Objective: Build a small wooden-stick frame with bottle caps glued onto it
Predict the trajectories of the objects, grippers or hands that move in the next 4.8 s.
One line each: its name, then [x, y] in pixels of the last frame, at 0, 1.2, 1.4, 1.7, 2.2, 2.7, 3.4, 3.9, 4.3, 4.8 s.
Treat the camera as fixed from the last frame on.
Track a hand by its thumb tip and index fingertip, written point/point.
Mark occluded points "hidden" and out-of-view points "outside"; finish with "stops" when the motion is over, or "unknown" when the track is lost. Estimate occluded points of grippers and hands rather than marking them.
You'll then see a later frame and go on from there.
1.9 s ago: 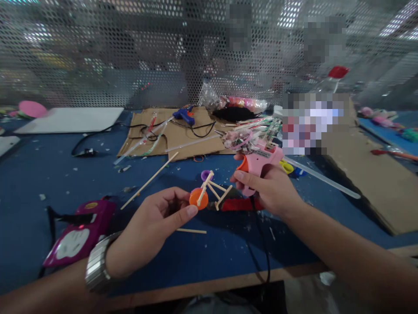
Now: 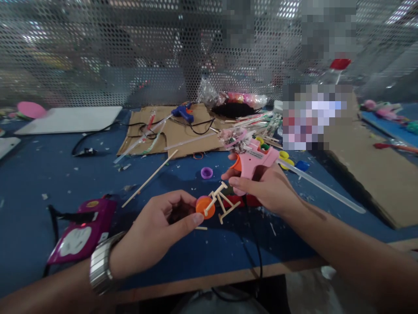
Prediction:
wooden-stick frame with orange and pink caps: [215, 203] [216, 210] [215, 207] [212, 200] [205, 189] [213, 201] [206, 209] [196, 203] [196, 201] [193, 200]
pink hot glue gun: [251, 159] [246, 170] [250, 166] [255, 160] [253, 162] [254, 163] [248, 172] [249, 164] stops
left hand: [208, 213]/[201, 213] [210, 220]/[203, 217] [208, 218]/[201, 214] [206, 211]/[198, 207] [203, 205]/[193, 198] [196, 203]/[194, 195] [205, 206]/[199, 206] [193, 195]/[188, 202] [194, 194]/[186, 198] [188, 190]/[185, 194]
right hand: [226, 180]/[226, 161] [224, 204]/[219, 185] [226, 195]/[222, 172] [229, 180]/[226, 158] [225, 184]/[227, 166] [225, 183]/[228, 167] [218, 197]/[220, 190] [225, 176]/[222, 172] [226, 174]/[225, 170] [233, 168]/[227, 172]

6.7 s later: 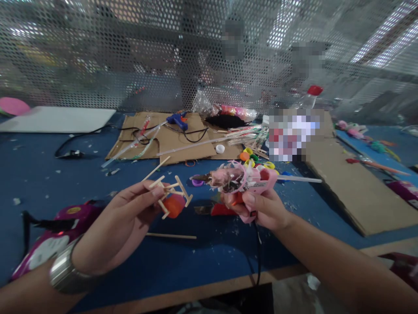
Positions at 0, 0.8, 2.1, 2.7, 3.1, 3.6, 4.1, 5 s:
wooden-stick frame with orange and pink caps: [172, 197] [174, 200] [173, 202] [174, 202] [175, 205] [176, 204] [177, 205] [175, 200]
pink hot glue gun: [243, 181] [243, 182] [241, 185] [241, 184] [242, 184] [241, 187] [240, 189] [244, 184]
left hand: [170, 188]/[167, 193] [169, 193]/[163, 197] [169, 191]/[166, 196] [168, 192]/[169, 193] [170, 196]/[169, 195] [172, 195]/[170, 197] [172, 196]/[172, 198] [167, 194]/[163, 195]
right hand: [244, 198]/[231, 204] [230, 201]/[230, 204] [229, 203]/[226, 201] [228, 203]/[230, 206] [228, 203]/[219, 193] [231, 206]/[210, 184] [230, 210]/[212, 189] [234, 202]/[231, 205]

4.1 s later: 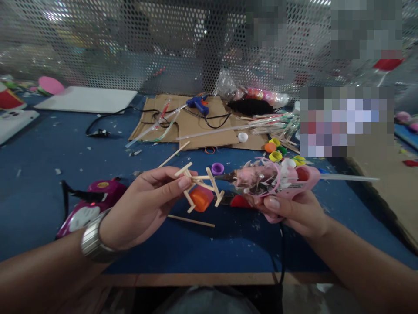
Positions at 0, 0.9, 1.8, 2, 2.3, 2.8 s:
wooden-stick frame with orange and pink caps: [201, 190] [199, 184] [200, 189] [198, 184] [209, 197] [212, 203]
pink hot glue gun: [276, 181] [281, 175] [280, 176] [315, 159] [399, 130] [364, 201]
left hand: [198, 180]/[195, 182] [192, 177]/[185, 178] [196, 180]/[192, 179] [196, 177]/[189, 180] [207, 190]/[202, 195] [210, 197]/[206, 198]
right hand: [262, 203]/[240, 177] [268, 195]/[259, 197] [267, 193]/[254, 189] [294, 178]/[281, 187] [384, 145]/[336, 155] [323, 214]/[327, 196]

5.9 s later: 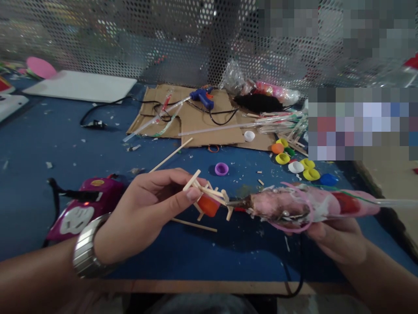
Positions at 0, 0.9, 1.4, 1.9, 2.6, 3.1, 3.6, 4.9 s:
wooden-stick frame with orange and pink caps: [209, 199] [213, 206] [217, 222] [221, 234] [215, 210] [206, 192] [213, 194] [214, 193]
pink hot glue gun: hidden [307, 212] [296, 220] [289, 224] [363, 156] [366, 198] [367, 219] [338, 206]
left hand: [205, 190]/[204, 191] [209, 196]/[212, 199] [218, 212]/[223, 218] [216, 219]/[222, 229] [214, 199]/[211, 203] [203, 183]/[197, 183] [211, 192]/[205, 187] [212, 188]/[210, 184]

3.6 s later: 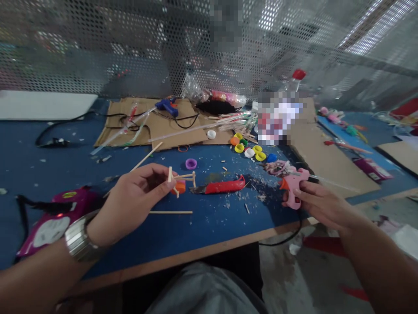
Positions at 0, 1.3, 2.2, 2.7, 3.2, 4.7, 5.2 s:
wooden-stick frame with orange and pink caps: [181, 182] [183, 183] [190, 182] [184, 184] stops
pink hot glue gun: [291, 179] [280, 177] stops
red utility knife: [223, 187] [223, 187] [223, 187] [223, 187] [223, 187] [223, 187] [230, 195]
short wooden stick: [171, 212] [171, 212] [171, 212] [171, 212] [171, 212] [171, 212] [211, 217]
left hand: [179, 180]/[176, 180] [181, 180]/[181, 178] [187, 182]/[187, 180] [172, 172]/[168, 165] [161, 167]/[143, 199] [187, 228]/[192, 228] [195, 228]/[195, 226]
right hand: [291, 189]/[285, 187] [287, 187]/[286, 181] [292, 192]/[292, 184] [295, 192]/[297, 184] [313, 191]/[308, 203] [228, 199]/[219, 185] [235, 196]/[227, 189]

